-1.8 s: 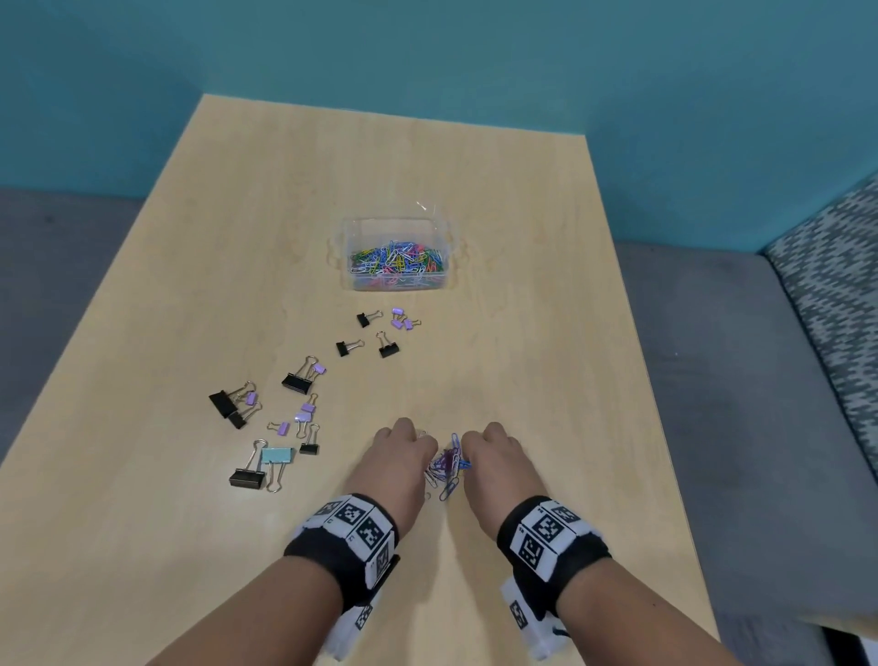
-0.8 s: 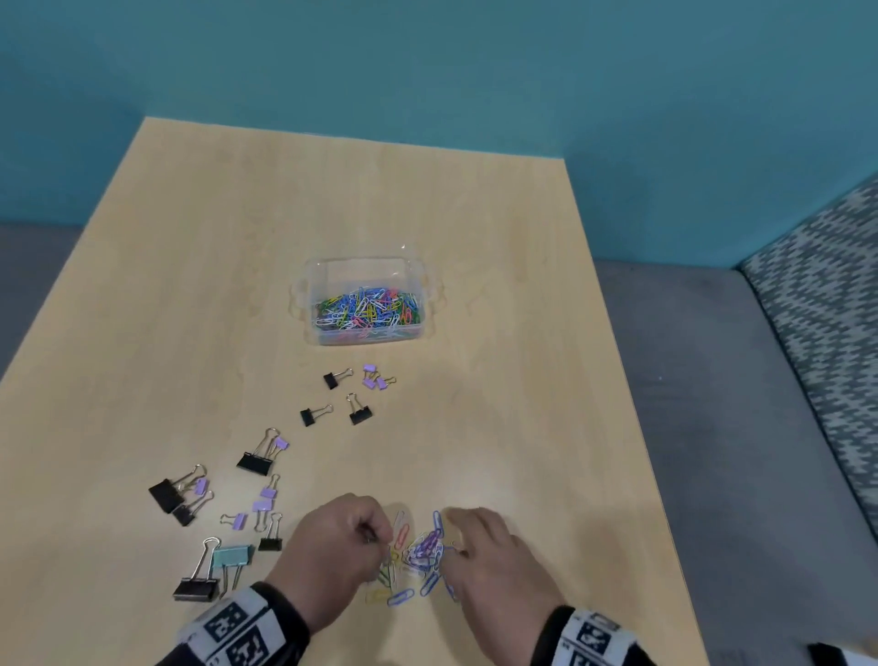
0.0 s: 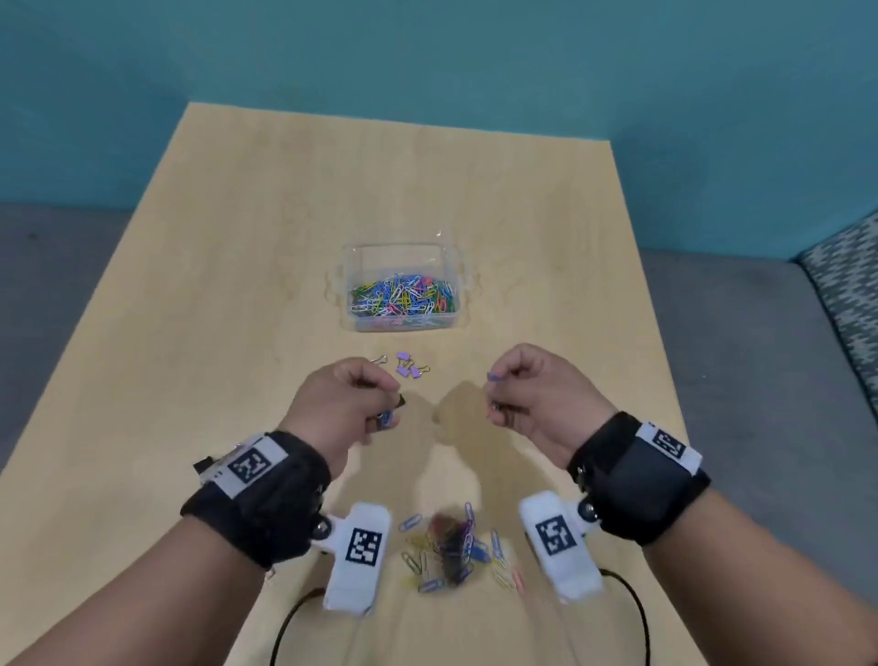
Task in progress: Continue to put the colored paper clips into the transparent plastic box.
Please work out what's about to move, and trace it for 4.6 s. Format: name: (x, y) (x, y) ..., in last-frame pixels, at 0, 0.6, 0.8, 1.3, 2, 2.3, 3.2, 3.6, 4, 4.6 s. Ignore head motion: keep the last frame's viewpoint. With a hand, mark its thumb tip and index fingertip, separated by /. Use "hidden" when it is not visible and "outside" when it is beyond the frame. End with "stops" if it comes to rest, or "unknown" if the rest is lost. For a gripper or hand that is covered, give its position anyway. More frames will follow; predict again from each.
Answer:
bunch of colored paper clips: (457, 549) (457, 549) (457, 549) (460, 578) (463, 531) (462, 525) (456, 531) (456, 531) (459, 541) (463, 556)
left hand: (393, 403)/(392, 393) (367, 296)/(372, 268) (404, 486)/(408, 450) (410, 648)/(415, 561) (418, 534)/(434, 529) (409, 523)/(429, 526) (376, 276)/(372, 265) (369, 340)/(377, 325) (431, 613)/(434, 548) (428, 564)/(442, 505)
right hand: (487, 394)/(499, 380) (458, 294)/(464, 266) (477, 464)/(472, 414) (510, 649)/(497, 567) (482, 537)/(479, 539) (482, 533)/(482, 533) (428, 264)/(439, 256) (465, 355)/(465, 335) (473, 579)/(466, 527) (466, 558)/(464, 512)

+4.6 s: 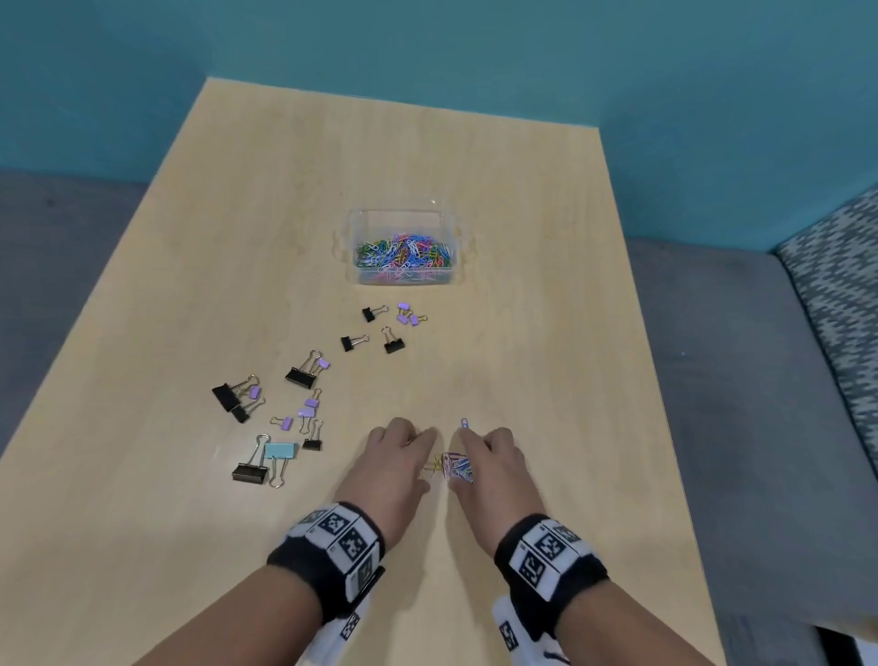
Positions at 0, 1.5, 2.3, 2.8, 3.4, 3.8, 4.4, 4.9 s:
left hand: (423, 480)/(436, 430) (391, 301)/(388, 285) (415, 460)/(427, 431) (393, 528)/(414, 475) (415, 471)/(427, 469) (414, 468)/(430, 468) (378, 316)/(375, 311) (365, 208)/(355, 201)
right hand: (457, 475)/(455, 437) (457, 306)/(469, 292) (460, 441)/(456, 410) (496, 524)/(492, 464) (483, 476)/(468, 471) (483, 471)/(476, 473) (463, 336)/(476, 330) (449, 223)/(456, 214)

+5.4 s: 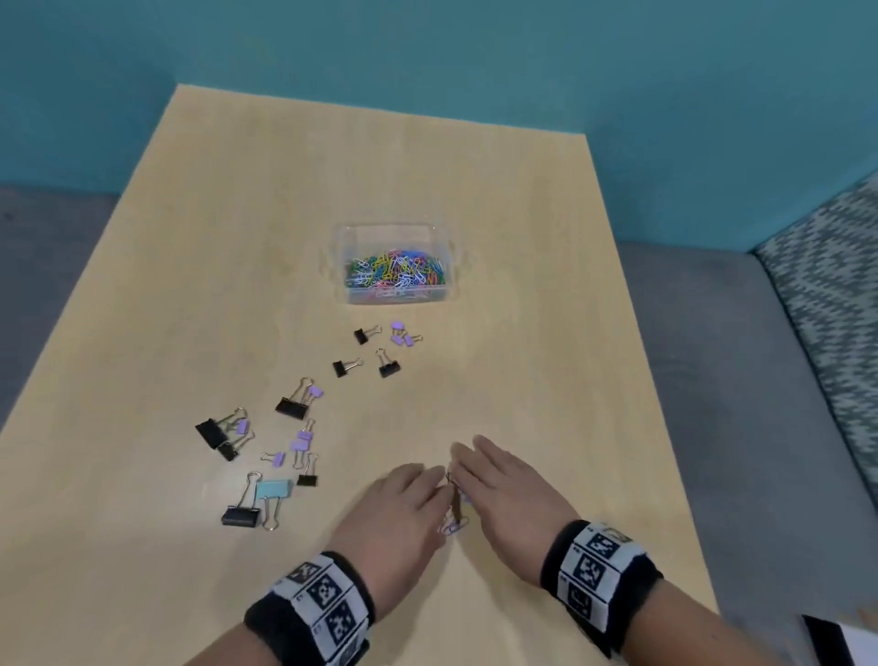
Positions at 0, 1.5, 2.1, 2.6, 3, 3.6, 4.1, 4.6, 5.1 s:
bunch of colored paper clips: (454, 511) (470, 491) (465, 492) stops
left hand: (437, 555)/(446, 502) (433, 506)/(451, 500) (429, 514)/(418, 513) (424, 525)/(416, 514) (418, 526)/(418, 531) (441, 562)/(429, 561) (423, 528)/(437, 515) (449, 522)/(439, 520) (433, 518)/(423, 504)
right hand: (497, 512)/(461, 467) (503, 504)/(490, 505) (487, 526)/(506, 526) (521, 523)/(506, 504) (481, 506)/(500, 508) (499, 515)/(486, 513) (520, 489)/(512, 480) (483, 491)/(488, 489) (504, 510)/(499, 506)

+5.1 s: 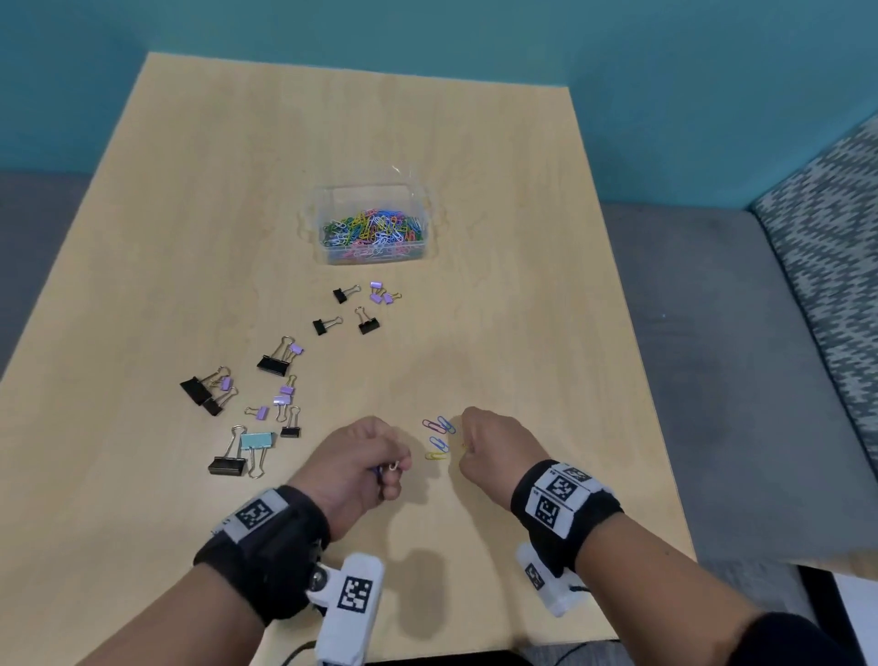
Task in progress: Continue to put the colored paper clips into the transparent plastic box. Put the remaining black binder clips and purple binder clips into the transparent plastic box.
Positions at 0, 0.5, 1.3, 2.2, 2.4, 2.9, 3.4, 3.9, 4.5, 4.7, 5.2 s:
bunch of colored paper clips: (438, 437) (444, 431) hidden (491, 356) (475, 277) hidden hidden hidden hidden hidden hidden
small bunch of colored paper clips: (390, 468) hidden hidden hidden (344, 320) hidden hidden hidden hidden hidden hidden
small black binder clip: (322, 327) (322, 327) (322, 327) (322, 327) (322, 327) (322, 327) (322, 327) (322, 327) (322, 327) (321, 324) (323, 289)
bunch of small purple binder clips: (381, 294) (381, 294) (381, 294) (381, 294) (381, 294) (379, 292) (376, 291) (374, 290) (374, 285) (374, 283) (426, 282)
left hand: (407, 458)/(397, 445) (439, 454)/(438, 451) (405, 449)/(411, 430) (421, 421)/(425, 410) (350, 313)/(364, 299) (328, 125)/(340, 175) (288, 282)/(281, 270) (333, 289)/(344, 276) (275, 293)/(283, 285) (336, 327)/(311, 311) (326, 296)/(308, 300)
right hand: (481, 453)/(475, 449) (466, 416)/(471, 417) (480, 423)/(470, 400) (481, 336)/(478, 339) (466, 258)/(461, 255) (382, 132)/(378, 166) (393, 300)/(380, 288) (400, 287)/(400, 272) (362, 276)/(391, 275) (380, 289)/(386, 278) (425, 283)/(413, 272)

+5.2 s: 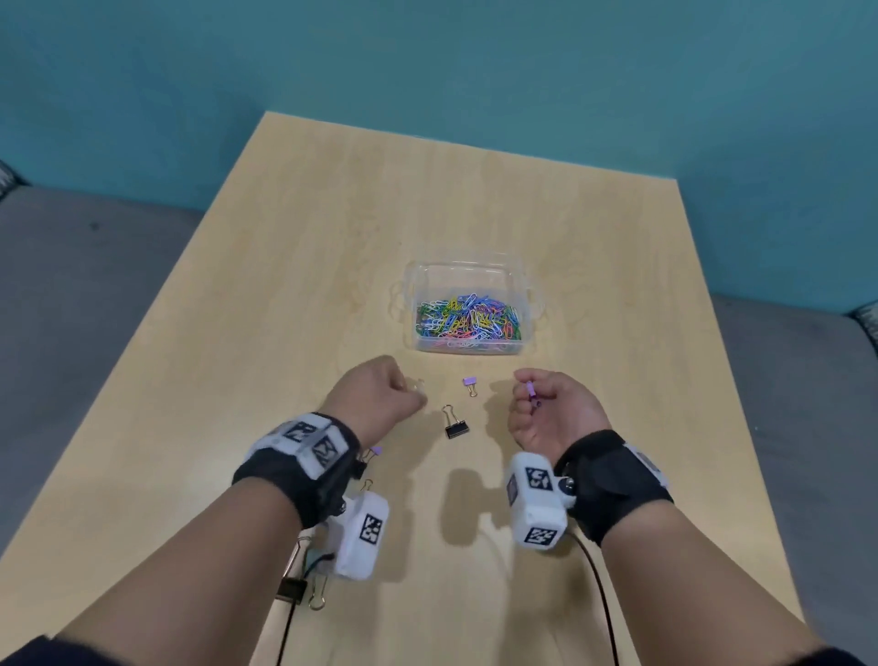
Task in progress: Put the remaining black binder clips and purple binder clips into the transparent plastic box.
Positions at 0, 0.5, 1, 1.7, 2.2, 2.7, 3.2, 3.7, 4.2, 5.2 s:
small black binder clip: hidden hidden hidden (354, 354) (411, 307) (457, 269) stops
small black binder clip: (414, 384) hidden hidden hidden hidden (466, 279) stops
small black binder clip: (456, 427) (456, 427) (456, 427) (454, 424) (476, 326) (496, 234) (432, 291) stops
bunch of small purple binder clips: (532, 394) hidden hidden hidden (515, 417) (484, 267) (484, 272) stops
large black binder clip: (349, 463) (349, 463) (349, 463) (349, 463) (349, 463) (349, 463) (278, 453) (197, 442) hidden hidden
small purple binder clip: (376, 449) (376, 449) (373, 407) (369, 343) hidden hidden hidden hidden hidden hidden
left hand: (420, 396)/(399, 397) (355, 389)/(343, 410) (395, 451)/(378, 416) (372, 339)/(373, 337) (464, 258)/(465, 254) (374, 418)/(363, 395) (336, 422)/(356, 417) (212, 411)/(205, 400) (280, 499)/(275, 473) (275, 536)/(253, 546)
right hand: (528, 393)/(517, 379) (455, 371)/(479, 376) (475, 362)/(489, 380) (434, 427)/(472, 416) (504, 390)/(510, 395) (486, 247)/(486, 245) (474, 255)/(469, 244) (393, 516)/(350, 499) (421, 515)/(376, 491) (329, 560)/(359, 536)

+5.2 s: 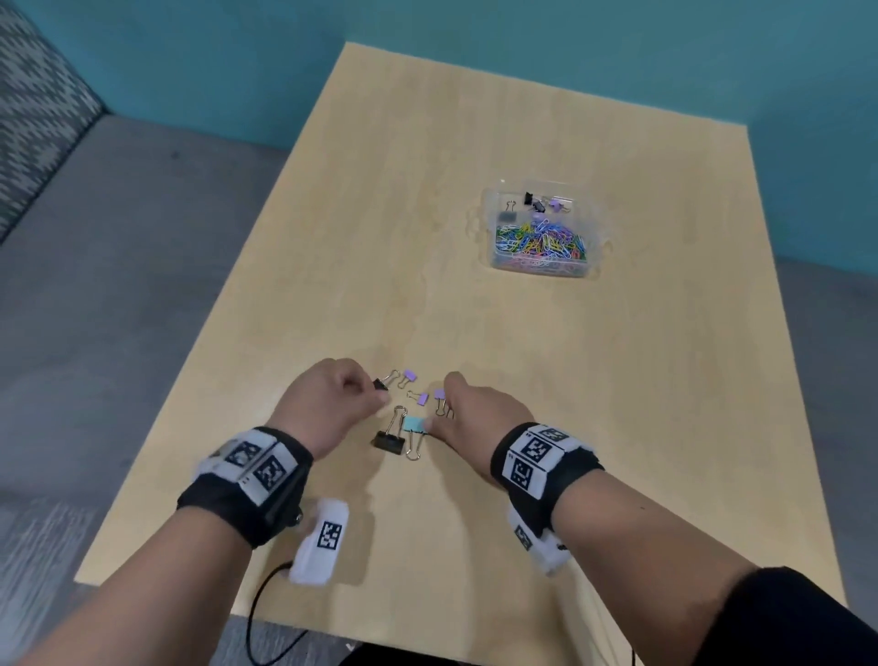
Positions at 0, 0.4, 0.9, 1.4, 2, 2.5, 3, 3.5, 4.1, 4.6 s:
medium black binder clip: (381, 384) (382, 385) (382, 385) (380, 386) (387, 382) (487, 198) hidden hidden hidden hidden
small purple binder clip: hidden hidden hidden (503, 400) hidden hidden (606, 310) (577, 178) hidden hidden
small purple binder clip: (440, 394) (440, 394) (440, 394) (440, 394) hidden hidden (610, 333) (587, 192) hidden hidden
small black binder clip: hidden hidden (458, 436) (510, 385) hidden hidden (619, 306) (593, 181) hidden hidden
large black binder clip: (388, 441) (401, 440) (356, 437) hidden hidden hidden hidden hidden hidden hidden
teal binder clip: (414, 427) (414, 427) (414, 427) (414, 427) (414, 427) (414, 427) (414, 427) (414, 427) (417, 447) (413, 450)
left hand: (388, 393)/(370, 400) (417, 448)/(389, 433) (378, 412)/(388, 404) (377, 366)/(369, 377) (398, 383)/(374, 379) (489, 210)/(473, 204) (536, 190)/(552, 184) (402, 351)/(422, 338) (430, 465)/(408, 428) (418, 445)/(407, 440)
right hand: (428, 418)/(451, 404) (440, 424)/(453, 415) (459, 442)/(465, 430) (516, 377)/(500, 366) (444, 391)/(446, 379) (490, 365)/(478, 371) (604, 310)/(605, 295) (578, 159)/(578, 160) (434, 371)/(439, 354) (437, 397)/(422, 378)

